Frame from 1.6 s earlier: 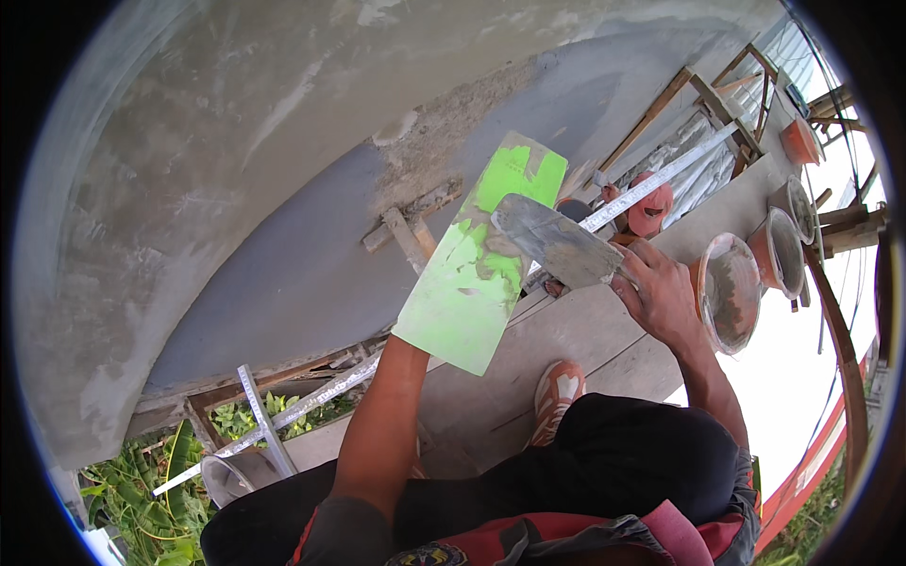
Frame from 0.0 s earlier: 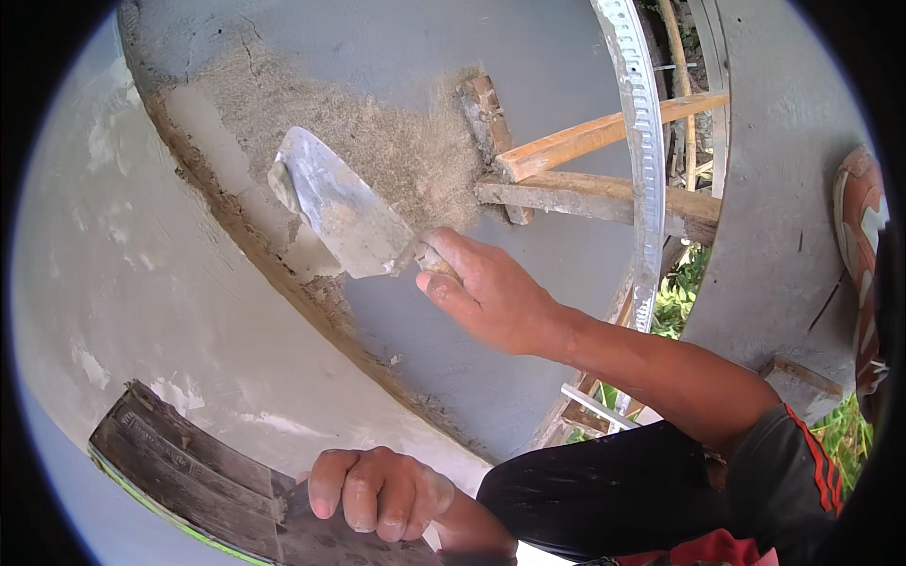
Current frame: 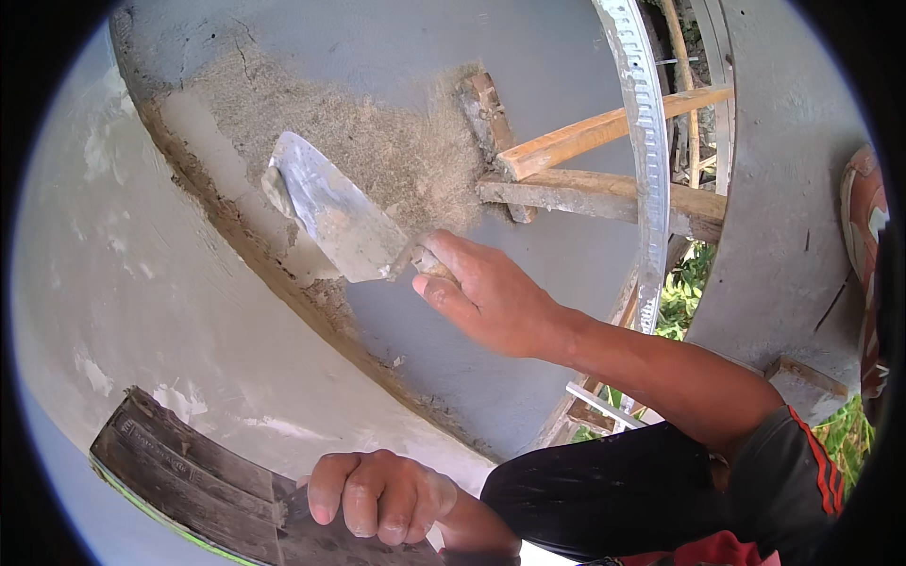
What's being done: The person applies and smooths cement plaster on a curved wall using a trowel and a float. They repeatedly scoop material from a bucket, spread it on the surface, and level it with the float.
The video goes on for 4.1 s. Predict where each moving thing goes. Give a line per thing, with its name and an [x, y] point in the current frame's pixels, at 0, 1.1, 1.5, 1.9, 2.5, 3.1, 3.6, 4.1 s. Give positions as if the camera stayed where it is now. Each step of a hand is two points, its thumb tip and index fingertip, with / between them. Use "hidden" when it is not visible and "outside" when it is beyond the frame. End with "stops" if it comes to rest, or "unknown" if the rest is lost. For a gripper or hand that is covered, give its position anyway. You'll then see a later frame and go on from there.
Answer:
green plastering float: [265, 519] [246, 494] [254, 498] [249, 500] [323, 427] [396, 371] [293, 464] [278, 504]
metal trowel with wooden handle: [351, 222] [288, 278] [339, 313] [251, 242] [485, 201] [492, 376] [523, 323] [286, 180]
left hand: [305, 507]/[318, 509] [288, 517]/[298, 526] [303, 520]/[308, 529] [297, 513]/[303, 517] [361, 433]/[380, 418] [368, 423]/[380, 389] [311, 463]/[315, 439] [294, 478]/[297, 476]
right hand: [416, 286]/[422, 256] [322, 296]/[326, 259] [391, 347]/[390, 311] [317, 275]/[323, 240] [548, 300]/[542, 262] [615, 407]/[558, 346] [610, 380]/[600, 365] [353, 239]/[359, 201]

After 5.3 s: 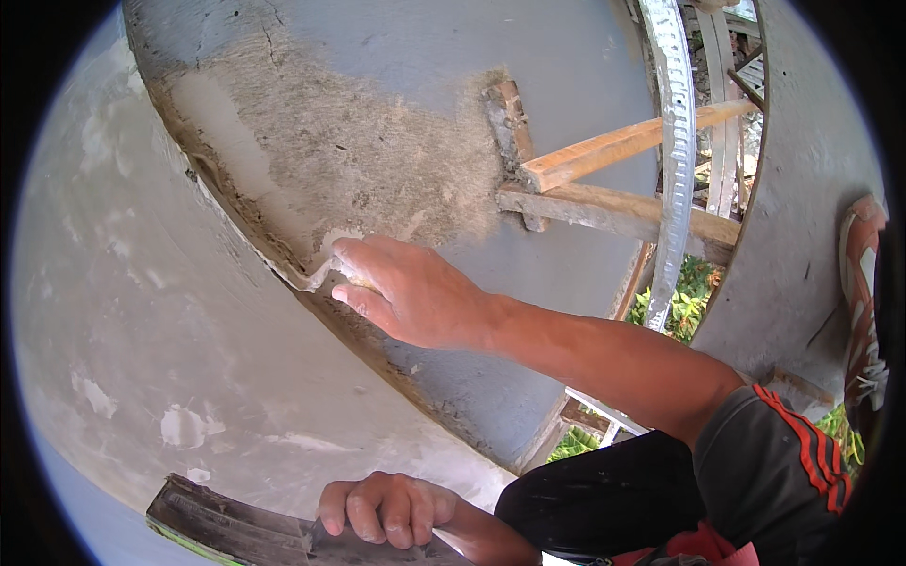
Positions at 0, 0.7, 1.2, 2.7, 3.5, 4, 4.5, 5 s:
green plastering float: [290, 541] [289, 533] [295, 541] [395, 450] [392, 431] [362, 480] [303, 520] [279, 503]
metal trowel with wooden handle: [262, 248] [257, 187] [234, 213] [562, 328] [530, 391] [503, 285] [399, 174] [284, 182]
left hand: [326, 524]/[331, 526] [320, 516]/[327, 516] [325, 522]/[332, 524] [390, 472]/[407, 444] [393, 458]/[410, 429] [381, 481]/[402, 466] [345, 495]/[373, 506] [328, 485]/[358, 505]
right hand: [344, 299]/[343, 258] [322, 256]/[335, 220] [306, 265]/[318, 224] [645, 386]/[621, 362] [604, 429]/[595, 437] [587, 355]/[567, 384] [479, 225]/[488, 269] [352, 218]/[375, 253]

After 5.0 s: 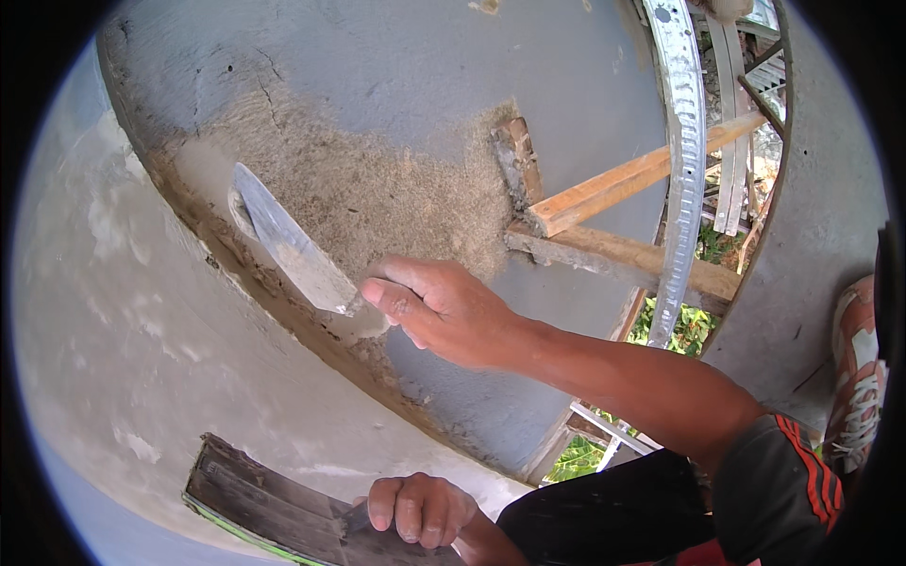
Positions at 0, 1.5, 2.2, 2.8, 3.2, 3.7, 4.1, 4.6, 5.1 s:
green plastering float: [311, 524] [308, 540] [310, 551] [360, 557] [404, 510] [460, 472] [485, 438] hidden hidden
metal trowel with wooden handle: [300, 252] [271, 224] [295, 297] [461, 259] [546, 291] [867, 236] hidden hidden hidden
left hand: [352, 506]/[378, 525] [352, 533]/[376, 547] [358, 542]/[381, 556] [400, 548]/[420, 556] [423, 531]/[444, 535] [444, 470]/[468, 445] [424, 427]/[458, 354] unknown
right hand: [367, 291]/[389, 313] [316, 270]/[339, 275] [351, 336]/[375, 328] [507, 312]/[517, 309] [597, 319]/[626, 292] unknown

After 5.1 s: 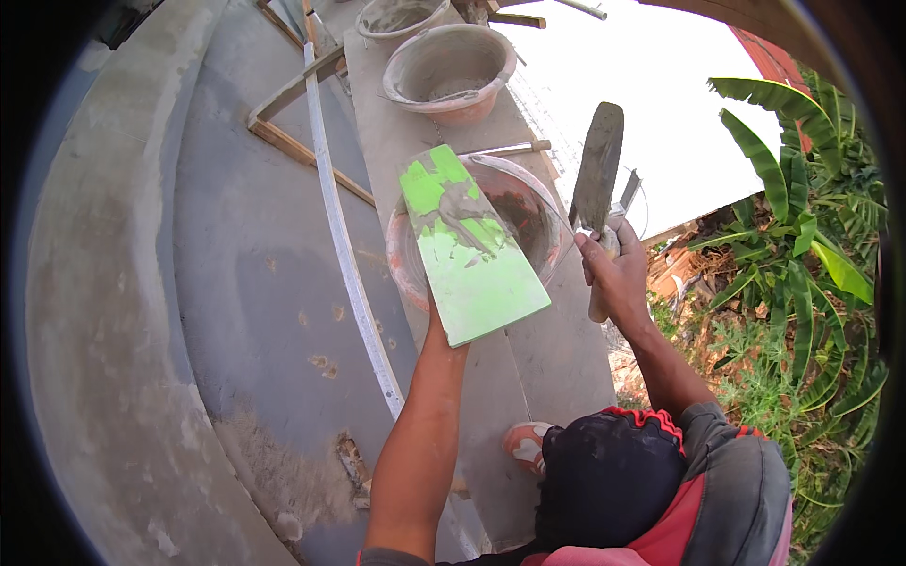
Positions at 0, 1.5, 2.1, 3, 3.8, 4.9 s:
metal trowel with wooden handle: [599, 177] [395, 370] [400, 438] [439, 437] stops
left hand: [439, 221]/[451, 198] [401, 565]/[392, 547] outside outside stops
right hand: [578, 237]/[591, 240] [433, 423]/[444, 408] [438, 471]/[447, 455] [477, 457]/[478, 437] stops

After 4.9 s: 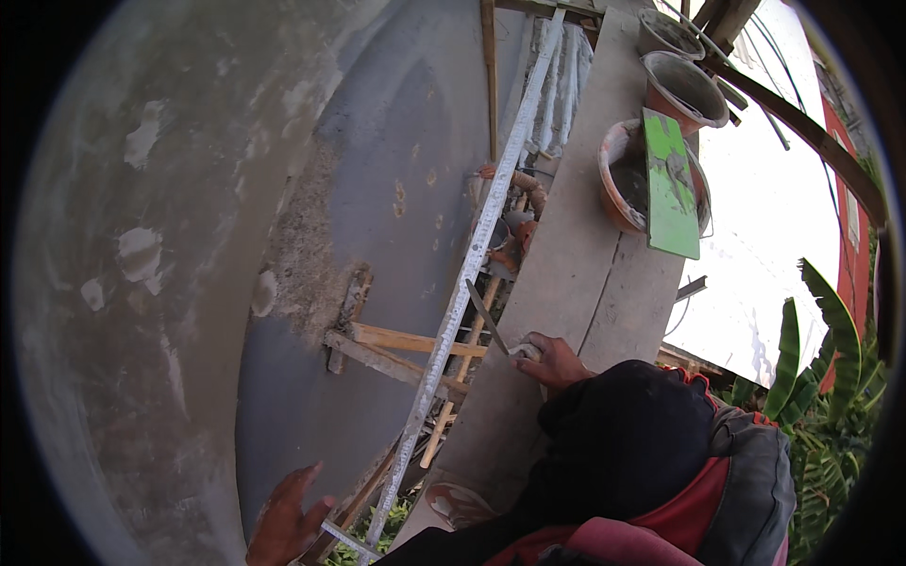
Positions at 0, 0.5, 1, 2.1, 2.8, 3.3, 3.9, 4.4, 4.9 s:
metal trowel with wooden handle: [488, 320] [488, 319] [490, 317] [492, 320] [502, 310] [523, 285] [520, 290] stops
left hand: [331, 506]/[314, 467] [331, 507]/[314, 467] [332, 508]/[314, 469] [331, 511]/[314, 472] [339, 505]/[320, 469] [454, 553]/[441, 505] outside/[423, 512] outside/[445, 523] [448, 539]/[443, 502]
right hand: [514, 364]/[522, 350] [514, 364]/[520, 349] [515, 363]/[520, 348] [516, 367]/[522, 353] [521, 355]/[528, 343] [533, 339]/[538, 337] [537, 335]/[542, 331] [533, 341]/[538, 335] [531, 345]/[535, 340]

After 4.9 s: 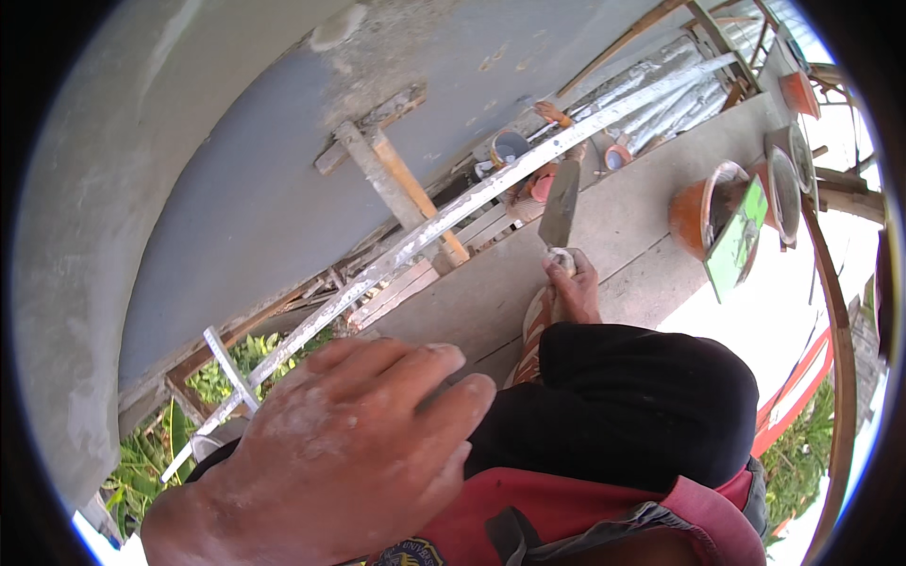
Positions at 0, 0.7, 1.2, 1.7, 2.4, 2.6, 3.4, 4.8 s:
metal trowel with wooden handle: [559, 209] [548, 213] [539, 205] [708, 177] [736, 281] [738, 274] [752, 287] [572, 17]
left hand: [453, 454]/[475, 399] [377, 411]/[373, 330] [340, 407]/[343, 323] [284, 321]/[303, 220] [315, 225]/[325, 144] [322, 207]/[333, 130] [277, 124]/[323, 36] unknown
right hand: [543, 261]/[547, 259] [534, 265]/[539, 262] [531, 264]/[537, 257] [692, 256]/[674, 239] [724, 321]/[704, 322] [727, 313]/[704, 320] [732, 316]/[713, 309] [488, 51]/[490, 45]

